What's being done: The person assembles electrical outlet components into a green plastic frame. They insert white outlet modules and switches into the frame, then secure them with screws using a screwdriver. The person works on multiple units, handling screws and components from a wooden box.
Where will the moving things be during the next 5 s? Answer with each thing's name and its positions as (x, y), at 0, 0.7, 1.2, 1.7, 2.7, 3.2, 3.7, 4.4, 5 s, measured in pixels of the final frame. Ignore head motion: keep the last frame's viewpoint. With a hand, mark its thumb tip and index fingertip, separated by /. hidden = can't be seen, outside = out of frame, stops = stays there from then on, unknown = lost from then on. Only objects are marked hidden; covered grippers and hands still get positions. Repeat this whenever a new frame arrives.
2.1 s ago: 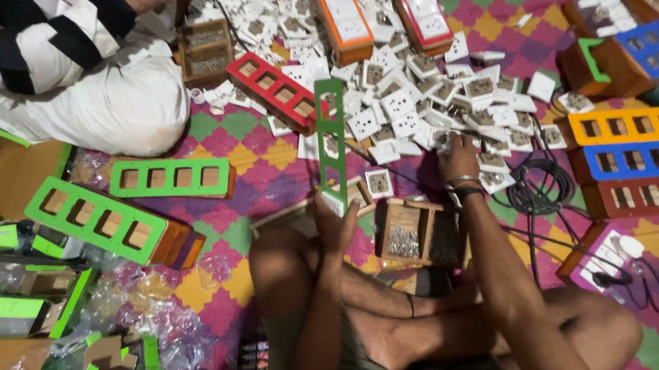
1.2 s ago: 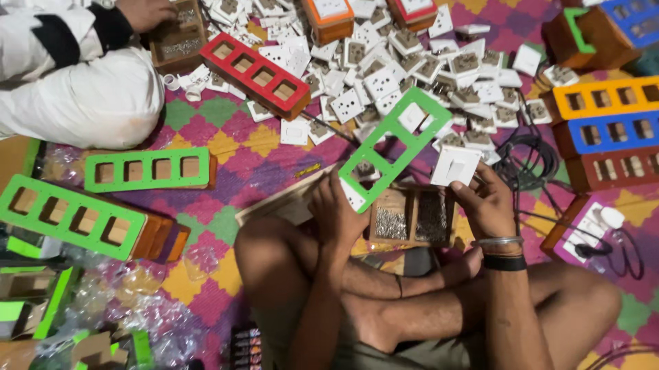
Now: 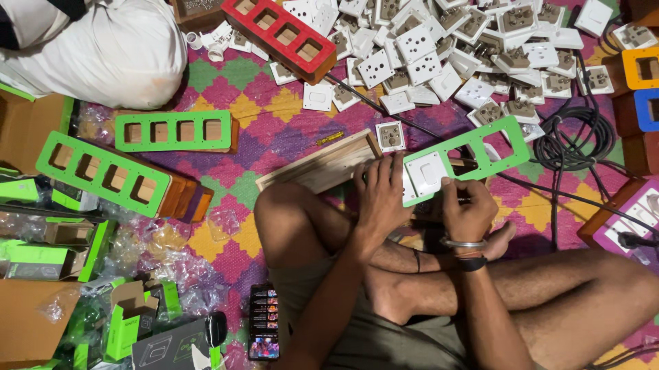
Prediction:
green four-slot faceplate: (447, 165) (443, 167) (430, 165) (416, 158) (430, 173) (431, 173) (424, 160) (428, 166) (436, 169)
white switch module: (426, 173) (423, 175) (410, 172) (397, 165) (413, 177) (416, 178) (406, 169) (412, 173) (420, 176)
left hand: (412, 197)/(398, 154) (412, 198)/(395, 155) (411, 193)/(391, 151) (400, 186)/(375, 147) (409, 200)/(392, 153) (412, 201)/(396, 155) (408, 190)/(382, 150) (410, 199)/(387, 154) (408, 199)/(397, 154)
right hand: (448, 178)/(456, 183) (493, 176)/(511, 170) (464, 178)/(453, 185) (447, 194)/(447, 187) (446, 187)/(447, 183) (436, 189)/(434, 187) (453, 184)/(458, 184) (429, 199)/(426, 195) (418, 197)/(430, 202)

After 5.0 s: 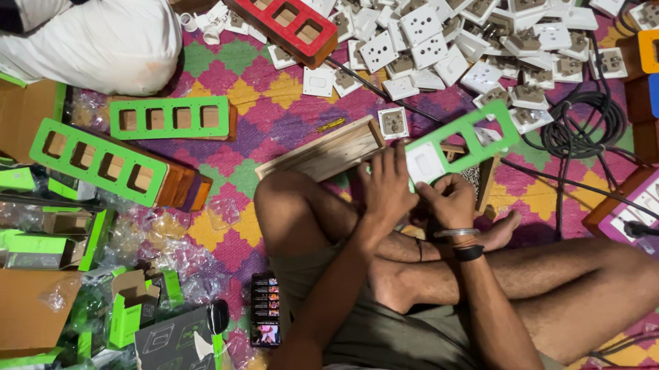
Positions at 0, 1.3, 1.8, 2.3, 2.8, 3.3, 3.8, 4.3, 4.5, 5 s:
green four-slot faceplate: (440, 156) (449, 174) (451, 178) (453, 181) (454, 182) (445, 163) (419, 147) (429, 158) (439, 165) (453, 180)
white switch module: (423, 163) (433, 180) (435, 184) (439, 187) (439, 187) (426, 171) (402, 157) (412, 164) (423, 170) (434, 188)
left hand: (412, 188)/(399, 141) (427, 204)/(414, 153) (434, 206)/(416, 158) (426, 209)/(423, 160) (426, 208)/(424, 160) (424, 194)/(403, 151) (407, 179)/(380, 139) (412, 188)/(387, 144) (420, 194)/(402, 145) (432, 211)/(426, 151)
right hand: (422, 185)/(434, 190) (465, 177)/(461, 177) (462, 175)/(458, 178) (458, 172)/(454, 173) (457, 173)/(456, 174) (474, 162)/(481, 168) (454, 184)/(457, 173) (465, 173)/(468, 169) (459, 171)/(465, 165) (437, 174)/(436, 170)

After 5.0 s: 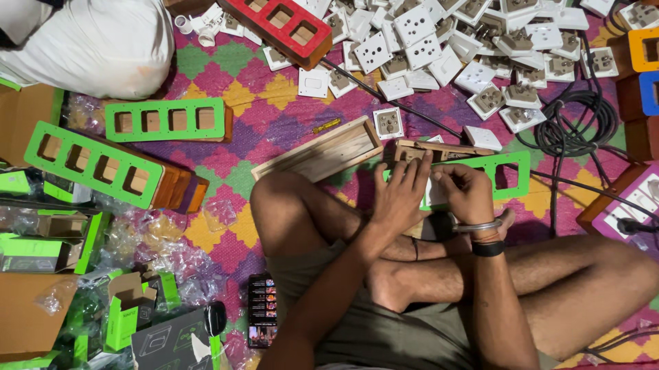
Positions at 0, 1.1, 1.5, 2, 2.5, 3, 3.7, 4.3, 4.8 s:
green four-slot faceplate: (453, 180) (439, 160) (462, 163) (456, 168) (389, 113) (405, 122) (435, 141) (433, 141) (422, 138)
white switch module: (435, 188) (421, 166) (444, 173) (437, 180) (387, 135) (399, 141) (426, 160) (424, 158) (416, 154)
left hand: (432, 211)/(427, 151) (427, 190)/(399, 145) (442, 211)/(428, 152) (421, 225)/(458, 182) (385, 171)/(375, 124) (378, 170)/(405, 156) (402, 186)/(432, 176) (397, 176)/(430, 169) (387, 168)/(423, 157)
right hand: (438, 174)/(436, 171) (477, 158)/(487, 161) (492, 155)/(492, 150) (483, 154)/(483, 147) (413, 185)/(416, 170) (415, 170)/(419, 170) (447, 155)/(441, 157) (442, 153)/(440, 150) (455, 158)/(443, 144)

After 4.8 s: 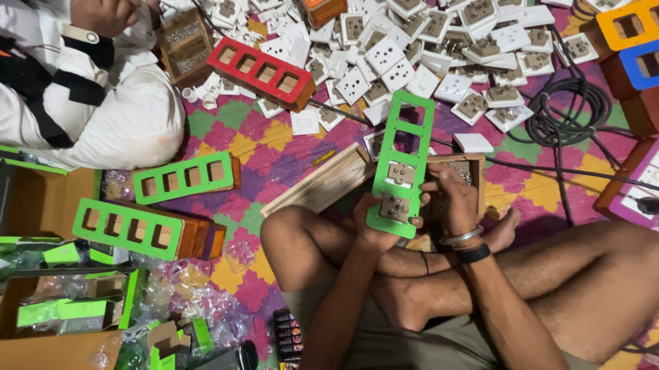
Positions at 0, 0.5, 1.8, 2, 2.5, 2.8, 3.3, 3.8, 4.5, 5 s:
green four-slot faceplate: (404, 159) (404, 156) (405, 154) (410, 158) (432, 173) (435, 176) (434, 176) (438, 174) stops
white switch module: (401, 175) (401, 172) (402, 172) (406, 176) (426, 192) (430, 194) (427, 195) (431, 196) stops
left hand: (376, 192)/(409, 177) (380, 195)/(410, 180) (386, 197)/(414, 186) (388, 202)/(417, 188) (409, 215)/(437, 198) (411, 215)/(437, 205) (411, 216)/(434, 202) (415, 220)/(432, 203) (420, 221)/(439, 197) (421, 225)/(430, 185)
right hand: (441, 172)/(430, 161) (429, 195)/(427, 191) (427, 202)/(424, 199) (441, 182)/(439, 181) (442, 173)/(440, 172) (439, 174)/(436, 172) (436, 174)/(437, 171) (441, 168)/(444, 174) (443, 170)/(451, 173) (442, 178)/(454, 180)

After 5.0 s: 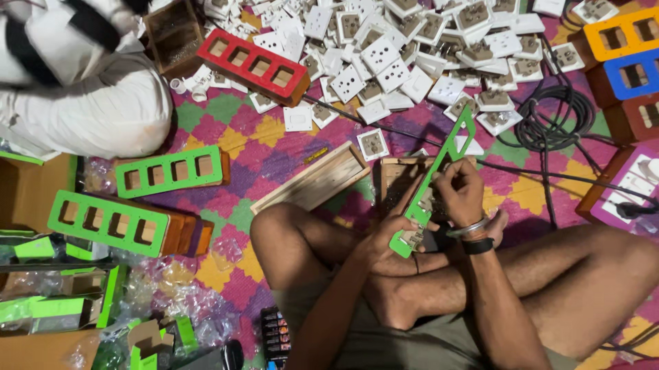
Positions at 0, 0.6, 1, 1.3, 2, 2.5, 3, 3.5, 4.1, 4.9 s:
green four-slot faceplate: (432, 181) (439, 173) (440, 173) (442, 172) (415, 155) (392, 145) (403, 149) (408, 152) (402, 151) (396, 149)
white switch module: (426, 202) (430, 195) (429, 192) (430, 190) (407, 172) (386, 161) (397, 166) (402, 167) (397, 167) (393, 165)
left hand: (413, 226)/(423, 187) (403, 221)/(428, 194) (399, 210)/(416, 191) (395, 208)/(413, 186) (369, 197)/(395, 189) (357, 188)/(375, 174) (367, 192)/(379, 172) (373, 190)/(382, 170) (367, 189)/(388, 180) (363, 190)/(385, 178)
right hand: (434, 180)/(446, 183) (439, 173)/(441, 176) (439, 169)/(443, 170) (440, 167)/(444, 168) (448, 169)/(450, 167) (399, 212)/(405, 209) (421, 183)/(419, 188) (415, 181)/(412, 187) (414, 186)/(415, 186) (428, 181)/(419, 186)

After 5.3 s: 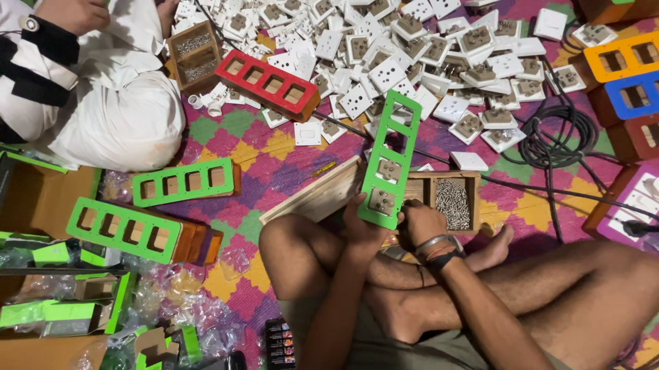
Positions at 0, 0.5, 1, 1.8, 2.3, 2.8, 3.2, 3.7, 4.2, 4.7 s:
green four-slot faceplate: (391, 156) (420, 169) (426, 178) (427, 176) (429, 177) (433, 179) (436, 179) (445, 176) (359, 156) (356, 155)
white switch module: (388, 171) (414, 183) hidden hidden hidden hidden hidden (424, 189) (352, 172) (352, 170)
left hand: (362, 195)/(380, 180) (386, 201)/(395, 184) (397, 210)/(404, 192) (397, 206)/(404, 188) (399, 209)/(406, 191) (405, 213)/(410, 195) (407, 212)/(414, 193) (416, 233)/(413, 191) (370, 186)/(328, 159) (372, 184)/(332, 160)
right hand: (402, 218)/(404, 216) (422, 194)/(423, 185) (419, 197)/(418, 188) (417, 195)/(419, 188) (421, 187)/(429, 184) (420, 191)/(437, 188) (429, 189)/(443, 189) (474, 175)/(468, 183) (460, 130)/(466, 126) (468, 122)/(467, 116)

